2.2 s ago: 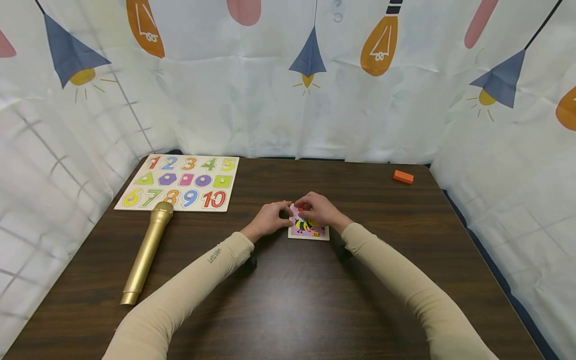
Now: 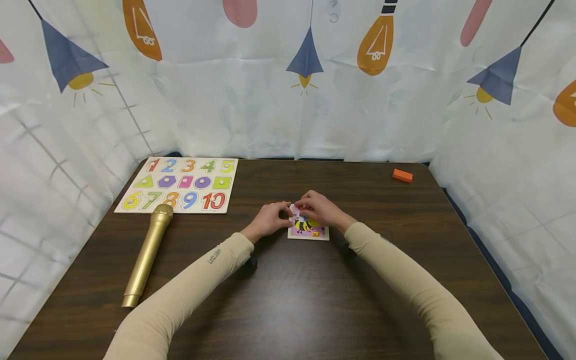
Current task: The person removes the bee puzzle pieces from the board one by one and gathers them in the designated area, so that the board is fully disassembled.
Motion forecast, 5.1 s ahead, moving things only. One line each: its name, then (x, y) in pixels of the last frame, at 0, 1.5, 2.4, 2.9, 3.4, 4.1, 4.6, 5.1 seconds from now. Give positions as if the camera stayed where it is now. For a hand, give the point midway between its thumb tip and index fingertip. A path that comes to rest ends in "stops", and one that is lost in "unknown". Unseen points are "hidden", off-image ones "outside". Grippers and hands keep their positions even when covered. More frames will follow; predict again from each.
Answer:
pink jigsaw piece with red flower: (297, 209) (342, 191) stops
right hand: (289, 211) (337, 191) (335, 192) (334, 193) (334, 193) (300, 209) (294, 216) (294, 216)

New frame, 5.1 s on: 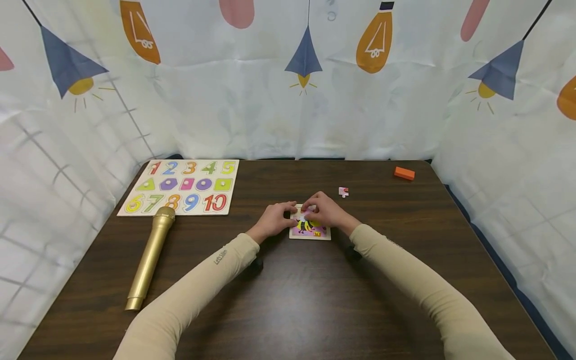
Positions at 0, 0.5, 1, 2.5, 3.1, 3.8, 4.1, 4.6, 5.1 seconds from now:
pink jigsaw edge piece: (309, 210) (309, 211) (309, 210) (309, 209) (310, 208) (331, 195) (344, 189) (357, 190) (358, 193)
right hand: (295, 216) (295, 215) (296, 215) (296, 214) (297, 211) (320, 196) (336, 190) (351, 190) (352, 193)

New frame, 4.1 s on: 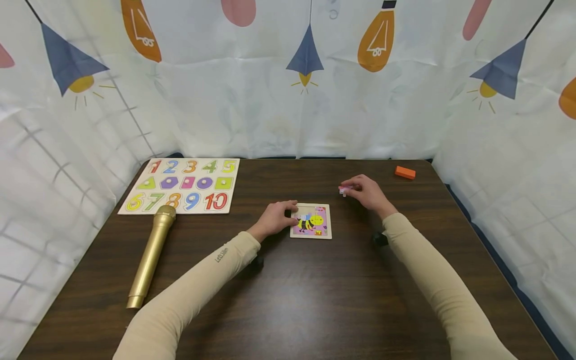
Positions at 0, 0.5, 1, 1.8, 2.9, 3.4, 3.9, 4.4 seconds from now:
pink jigsaw edge piece: (345, 188) (358, 189) stops
right hand: (337, 189) (352, 189) (353, 192) (352, 193) (351, 191) (331, 199) (309, 217) (309, 216)

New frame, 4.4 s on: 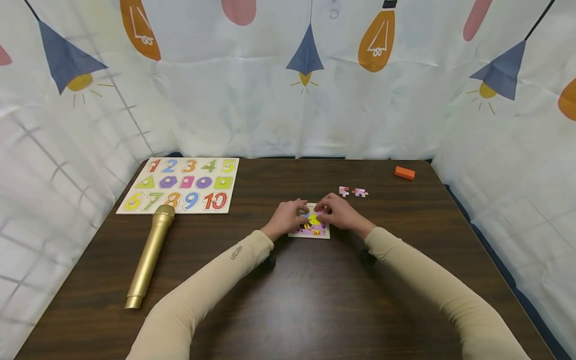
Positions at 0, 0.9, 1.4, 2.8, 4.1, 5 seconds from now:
pink jigsaw corner piece: (320, 209) (319, 209) (320, 210) (319, 210) (323, 207) (370, 188)
right hand: (309, 216) (308, 216) (307, 216) (306, 216) (312, 210) (361, 189)

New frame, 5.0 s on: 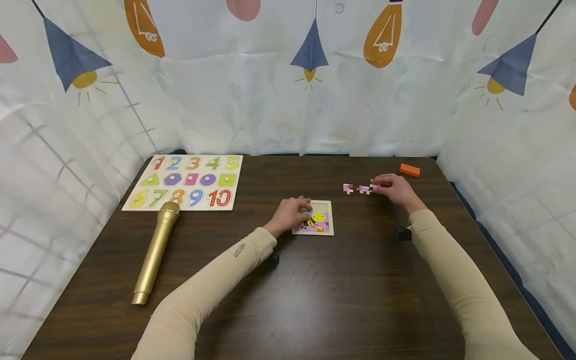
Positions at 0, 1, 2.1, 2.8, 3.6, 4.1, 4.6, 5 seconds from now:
left hand: (303, 214) (304, 214) (304, 214) (293, 214) stops
right hand: (366, 186) (375, 193) (375, 193) (353, 188) (295, 211) stops

